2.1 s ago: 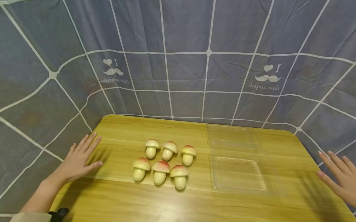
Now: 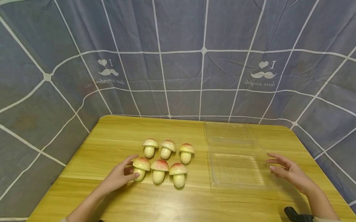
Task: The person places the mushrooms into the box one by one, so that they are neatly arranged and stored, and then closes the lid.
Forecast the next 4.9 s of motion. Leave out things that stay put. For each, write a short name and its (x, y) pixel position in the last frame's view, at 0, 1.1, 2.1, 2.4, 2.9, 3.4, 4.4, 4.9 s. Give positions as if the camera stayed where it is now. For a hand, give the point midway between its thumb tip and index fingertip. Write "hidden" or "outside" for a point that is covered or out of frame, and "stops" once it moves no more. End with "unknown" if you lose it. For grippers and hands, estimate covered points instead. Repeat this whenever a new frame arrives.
toy mushroom with yellow-pink cap: (141, 168) (141, 167) (144, 168) (142, 167) (140, 161) (142, 157) (165, 153) (180, 153)
left hand: (137, 165) (137, 164) (144, 165) (143, 165) (139, 160) (141, 155) (164, 151) (179, 150)

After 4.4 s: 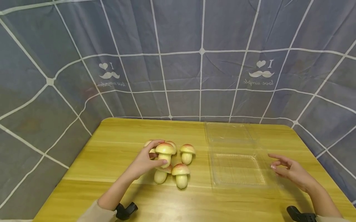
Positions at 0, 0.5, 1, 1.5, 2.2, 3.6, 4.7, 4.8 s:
toy mushroom with yellow-pink cap: (165, 154) (180, 153) (195, 151) (212, 152) (230, 153) (251, 159) stops
left hand: (164, 151) (179, 150) (195, 148) (214, 150) (233, 151) (252, 157) stops

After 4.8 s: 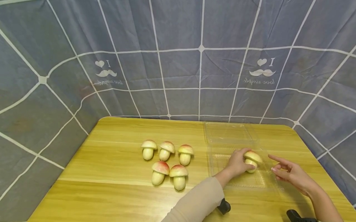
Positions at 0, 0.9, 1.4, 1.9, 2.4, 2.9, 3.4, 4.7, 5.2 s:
left hand: (252, 158) (251, 157) (251, 156) (249, 155) (245, 152) (235, 148) (224, 147) (171, 150) (153, 155)

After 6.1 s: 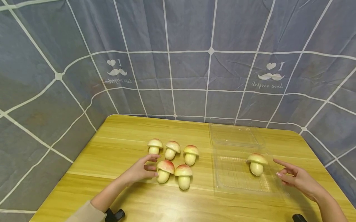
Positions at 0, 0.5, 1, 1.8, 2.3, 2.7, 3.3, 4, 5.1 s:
toy mushroom with red-topped cap: (165, 171) (165, 171) (165, 170) (165, 171) (164, 171) (163, 168) (163, 163) (169, 160) (183, 156)
left hand: (158, 165) (160, 167) (162, 169) (164, 169) (164, 169) (163, 167) (162, 161) (168, 158) (183, 153)

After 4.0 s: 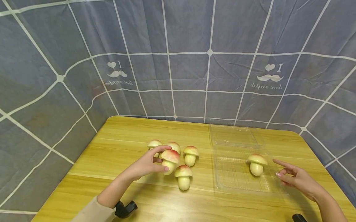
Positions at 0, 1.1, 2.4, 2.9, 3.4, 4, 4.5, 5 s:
toy mushroom with red-topped cap: (169, 160) (183, 156) (210, 159) (219, 160) (223, 163) (230, 162) (236, 164) (240, 165)
left hand: (168, 159) (182, 154) (210, 157) (220, 158) (224, 160) (231, 160) (237, 162) (242, 163)

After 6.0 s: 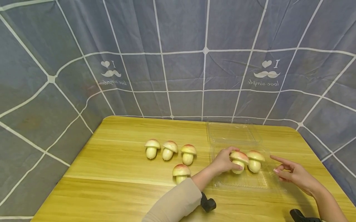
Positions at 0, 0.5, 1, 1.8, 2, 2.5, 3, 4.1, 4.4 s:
left hand: (240, 160) (239, 158) (239, 157) (239, 158) (239, 158) (239, 158) (239, 157) (236, 155) (235, 153)

